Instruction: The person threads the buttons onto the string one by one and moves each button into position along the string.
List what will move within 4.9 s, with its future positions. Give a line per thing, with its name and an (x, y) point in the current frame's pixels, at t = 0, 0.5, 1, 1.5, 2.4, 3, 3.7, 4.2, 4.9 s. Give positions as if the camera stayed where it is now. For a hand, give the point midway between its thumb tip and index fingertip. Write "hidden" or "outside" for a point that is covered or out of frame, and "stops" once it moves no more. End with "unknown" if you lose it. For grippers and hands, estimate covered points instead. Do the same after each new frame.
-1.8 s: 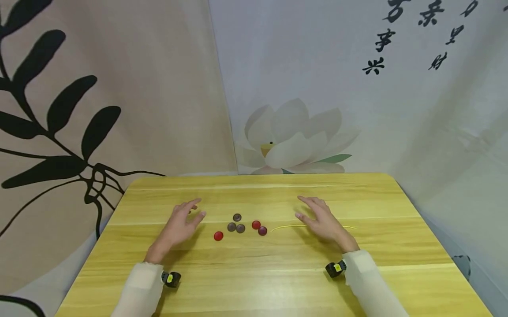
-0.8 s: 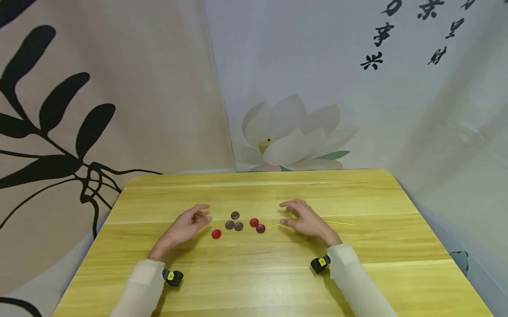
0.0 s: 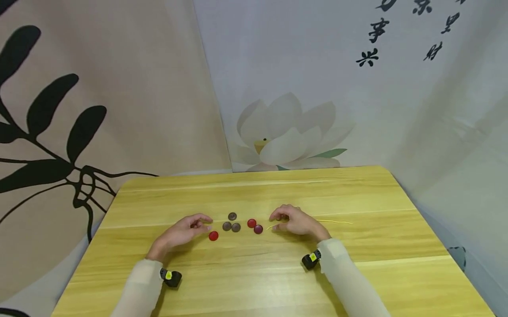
bright red button: (214, 236) (214, 236) (214, 236) (214, 236) (213, 236) (214, 234) (214, 227) (219, 222) (232, 216)
left hand: (207, 225) (208, 228) (209, 231) (208, 232) (207, 235) (206, 233) (206, 227) (210, 222) (223, 218)
right hand: (267, 225) (267, 226) (268, 226) (267, 227) (269, 222) (267, 218) (271, 216) (271, 212) (273, 210)

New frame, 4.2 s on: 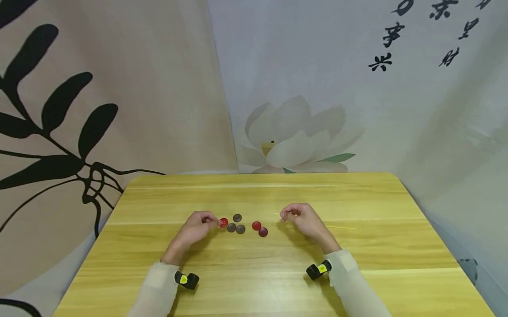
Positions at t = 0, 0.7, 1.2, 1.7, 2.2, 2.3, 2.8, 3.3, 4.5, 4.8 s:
bright red button: (224, 223) (237, 217) (247, 215) (254, 215) (260, 215) (261, 214) (266, 214) (268, 213) stops
left hand: (215, 223) (229, 219) (239, 217) (246, 216) (252, 216) (254, 216) (258, 215) (260, 215) stops

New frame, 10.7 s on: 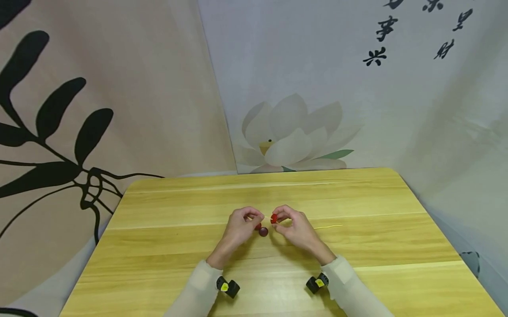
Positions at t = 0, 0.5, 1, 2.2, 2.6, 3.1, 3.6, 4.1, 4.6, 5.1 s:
bright red button: (274, 218) (275, 219) (278, 219) (286, 220) (285, 219) (284, 219) (286, 222) stops
thin yellow string: (317, 227) (318, 228) (290, 220) (282, 220) (280, 219) (278, 219) (280, 222) stops
left hand: (258, 217) (254, 217) (252, 215) (250, 214) (247, 213) (240, 212) stops
right hand: (268, 221) (269, 221) (273, 221) (281, 221) (279, 221) (278, 222) (280, 223) stops

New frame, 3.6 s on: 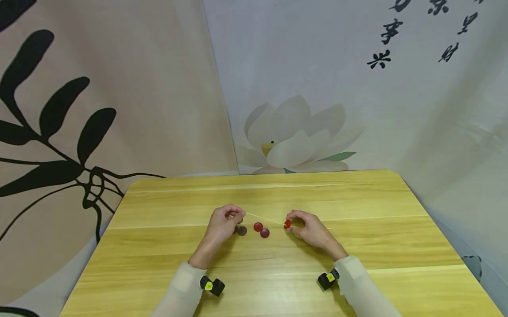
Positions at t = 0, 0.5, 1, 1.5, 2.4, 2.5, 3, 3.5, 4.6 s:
left hand: (239, 213) (239, 213) (241, 213) (241, 215) (244, 215) (244, 215) (248, 213) (253, 213) (258, 214)
right hand: (282, 225) (283, 225) (284, 225) (284, 225) (282, 221) (281, 221) (275, 217) (264, 214) (262, 216)

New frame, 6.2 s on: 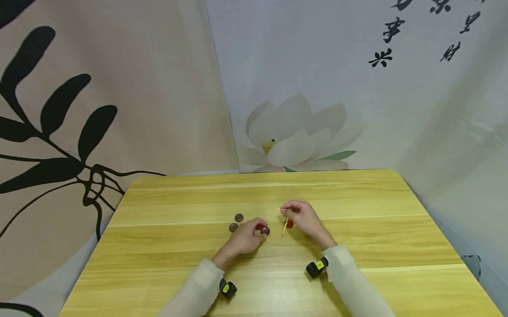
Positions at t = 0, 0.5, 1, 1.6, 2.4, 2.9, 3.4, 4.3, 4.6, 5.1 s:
thin yellow string: (284, 232) (294, 233) (295, 232) (295, 232) (295, 232) (295, 232) (294, 231) (287, 231) (286, 231) (285, 227)
dark purple button: (265, 232) (265, 231) (265, 231) (265, 230) (267, 233) (266, 233) (262, 225) (259, 214) (259, 211) (258, 209)
left hand: (263, 231) (263, 231) (263, 230) (263, 231) (264, 233) (262, 230) (258, 223) (254, 212) (253, 209) (252, 206)

